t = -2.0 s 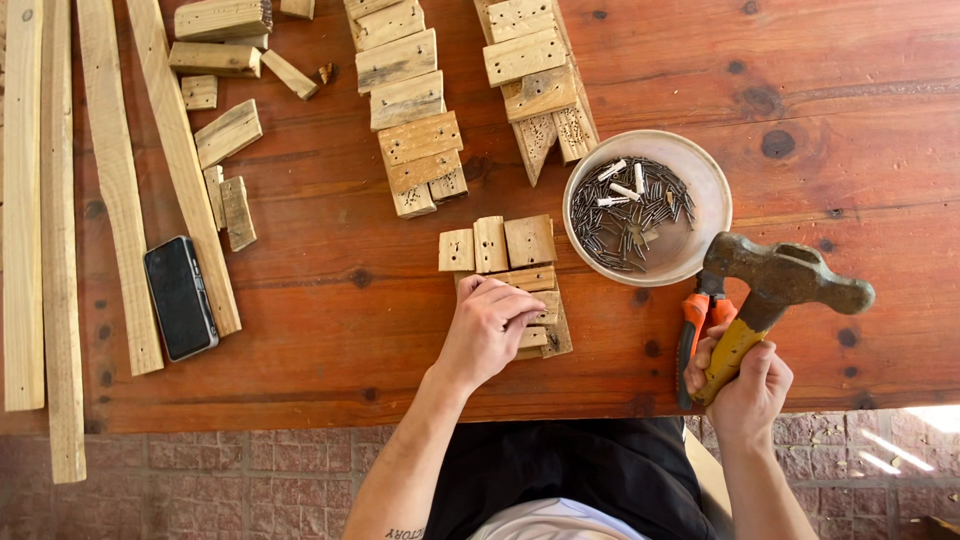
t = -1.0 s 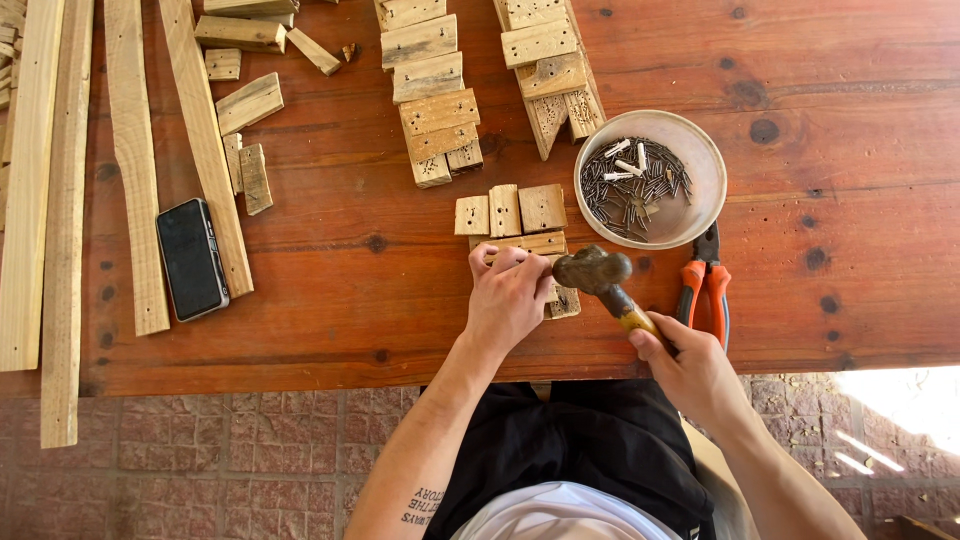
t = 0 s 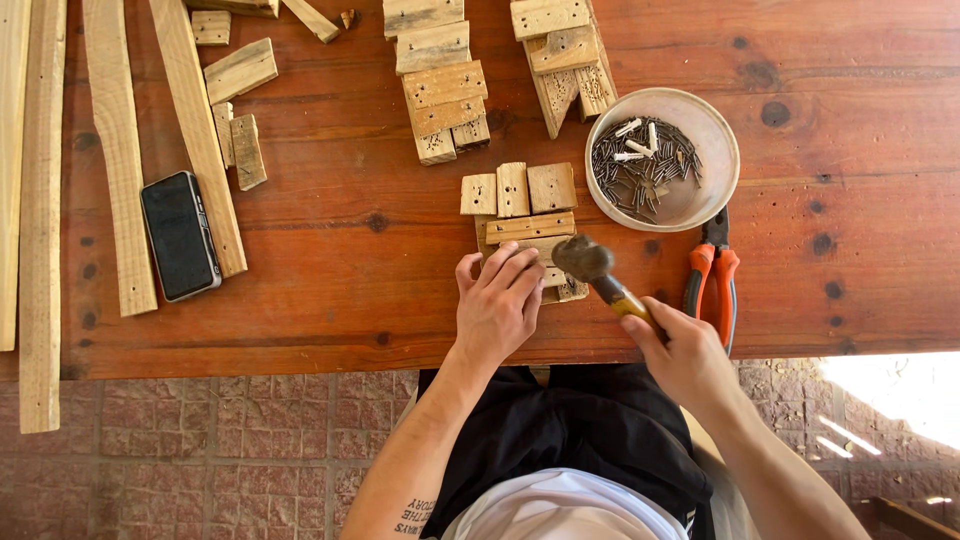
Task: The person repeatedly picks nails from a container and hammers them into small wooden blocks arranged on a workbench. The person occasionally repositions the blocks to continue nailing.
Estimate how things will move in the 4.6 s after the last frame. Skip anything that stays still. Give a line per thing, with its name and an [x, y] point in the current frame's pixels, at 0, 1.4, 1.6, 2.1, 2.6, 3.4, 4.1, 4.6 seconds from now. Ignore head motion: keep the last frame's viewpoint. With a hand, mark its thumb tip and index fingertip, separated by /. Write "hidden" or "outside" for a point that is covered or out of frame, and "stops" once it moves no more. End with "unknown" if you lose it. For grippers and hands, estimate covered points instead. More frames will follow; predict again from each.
ball-peen hammer with yellow handle: [606, 285] [777, 257] [777, 263] [772, 259] [769, 258] [774, 231] [597, 258] [572, 268]
left hand: [540, 279]/[543, 269] [647, 191]/[649, 188] [649, 192]/[646, 188] [658, 199]/[657, 179] [663, 176]/[667, 170] [501, 251]/[500, 247] stops
right hand: [628, 323]/[634, 299] [776, 288]/[717, 283] [776, 291]/[719, 284] [773, 284]/[716, 283] [772, 284]/[714, 283] [772, 267]/[717, 269] [620, 294]/[601, 304] [592, 302]/[581, 291]

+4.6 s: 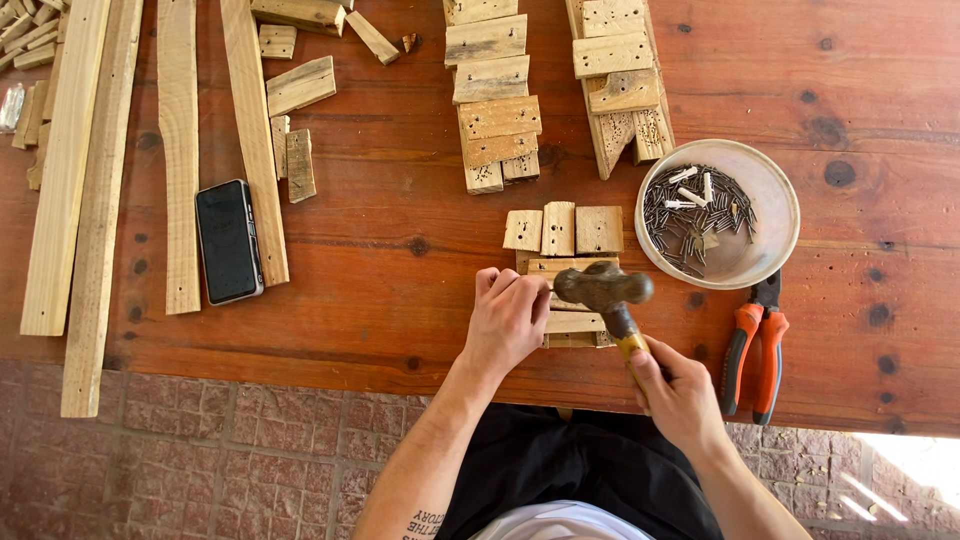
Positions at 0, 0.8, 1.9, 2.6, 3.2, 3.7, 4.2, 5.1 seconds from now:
ball-peen hammer with yellow handle: [617, 315] [599, 321] [613, 326] [716, 319] [756, 334] [786, 338] [777, 333] [780, 311]
left hand: [545, 291]/[542, 291] [553, 345]/[550, 311] [548, 344]/[549, 312] [546, 292]/[546, 290] [593, 323]/[602, 322] [631, 298]/[623, 290] [662, 205]/[653, 215] [615, 284]/[614, 281]
right hand: [636, 354]/[623, 339] [620, 362]/[619, 342] [633, 367]/[629, 345] [732, 349]/[706, 351] [767, 370]/[732, 356] [792, 367]/[745, 352] [783, 360]/[741, 343] [783, 348]/[737, 340]

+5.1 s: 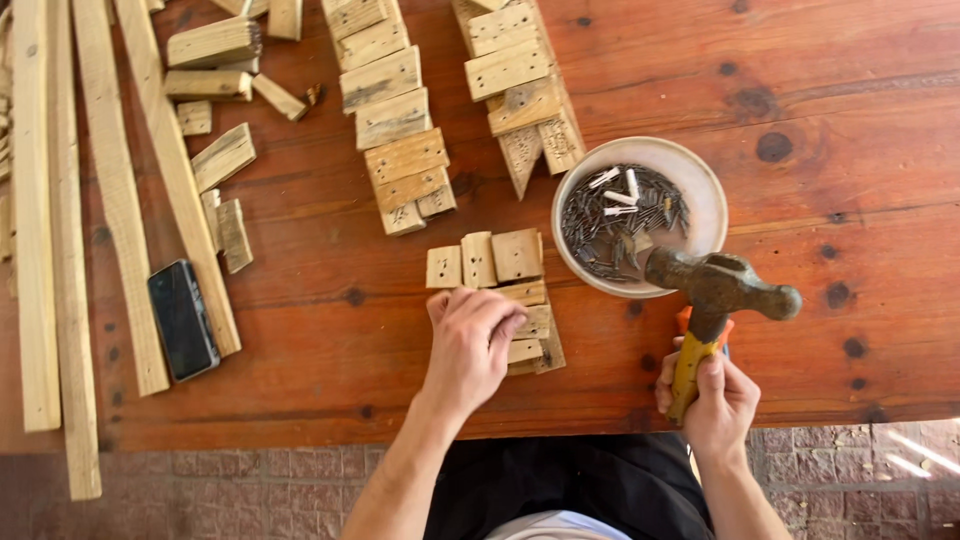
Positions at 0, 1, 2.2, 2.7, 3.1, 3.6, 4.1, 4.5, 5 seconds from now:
ball-peen hammer with yellow handle: [710, 315] [690, 306] [634, 346] [618, 361] [600, 364] [596, 363] [613, 376] [579, 385] [602, 379]
left hand: [524, 319]/[524, 315] [515, 350]/[515, 351] [532, 353]/[527, 353] [531, 353]/[531, 353] [530, 355]/[532, 352] [529, 354]/[531, 354] [513, 366]/[515, 366] stops
right hand: [711, 358]/[676, 348] [694, 353]/[662, 339] [656, 393]/[639, 368] [639, 405]/[629, 382] [630, 407]/[627, 383] [629, 411]/[627, 389] [638, 431]/[633, 401] [606, 437]/[605, 403] [623, 426]/[620, 395]

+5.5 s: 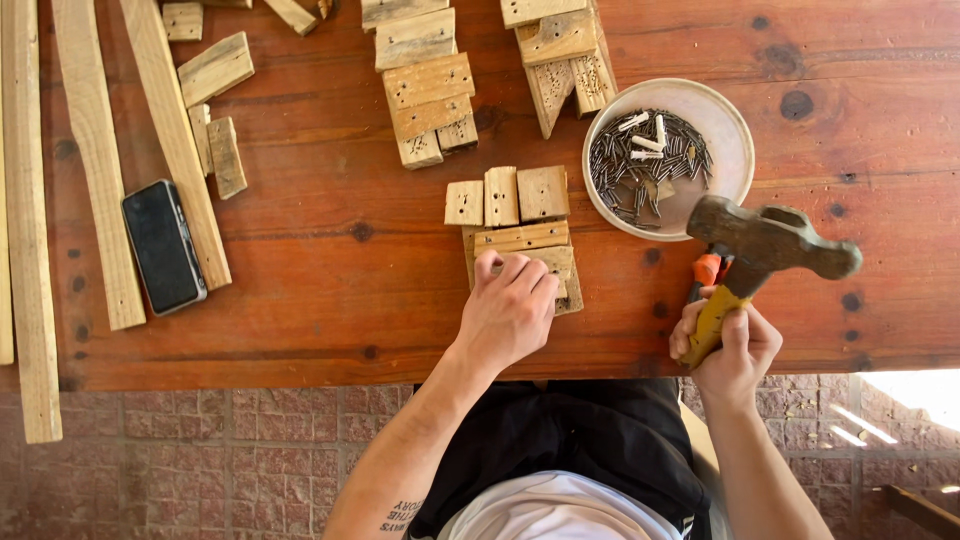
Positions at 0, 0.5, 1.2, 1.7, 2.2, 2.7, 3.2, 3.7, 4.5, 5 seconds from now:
ball-peen hammer with yellow handle: [749, 272] [728, 268] [707, 272] [708, 270] [708, 268] [708, 268] [707, 266] [707, 268] [712, 258] [717, 238]
small dark nail: hidden hidden hidden hidden hidden hidden hidden hidden [519, 198] [492, 287]
left hand: [551, 289]/[546, 294] [607, 186]/[602, 185] [602, 170]/[609, 154] [597, 175]/[604, 168] [594, 155]/[615, 140] [608, 165]/[602, 160] [582, 182]/[595, 155] [585, 176]/[597, 165] [520, 202]/[512, 202] [492, 290]/[488, 289]
right hand: [738, 307]/[701, 291] [725, 307]/[693, 291] [711, 303]/[680, 302] [712, 301]/[682, 300] [711, 300]/[681, 306] [712, 299]/[683, 300] [712, 298]/[682, 303] [712, 299]/[680, 304] [711, 294]/[685, 292] [713, 280]/[687, 285]

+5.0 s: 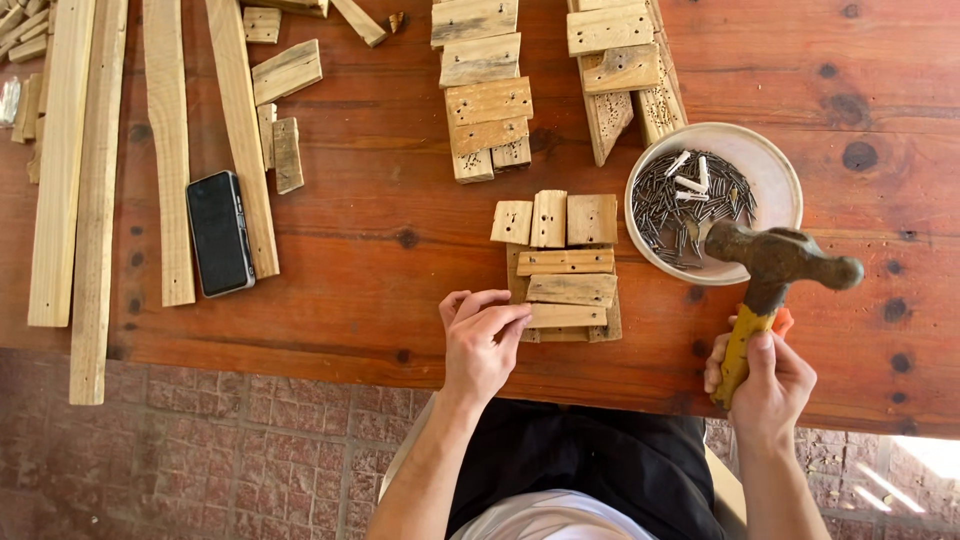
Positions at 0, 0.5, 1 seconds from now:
ball-peen hammer with yellow handle: [766, 288] [706, 311] [628, 330]
right hand: [759, 332]/[729, 331] [707, 363]/[674, 354] [645, 378]/[627, 352]

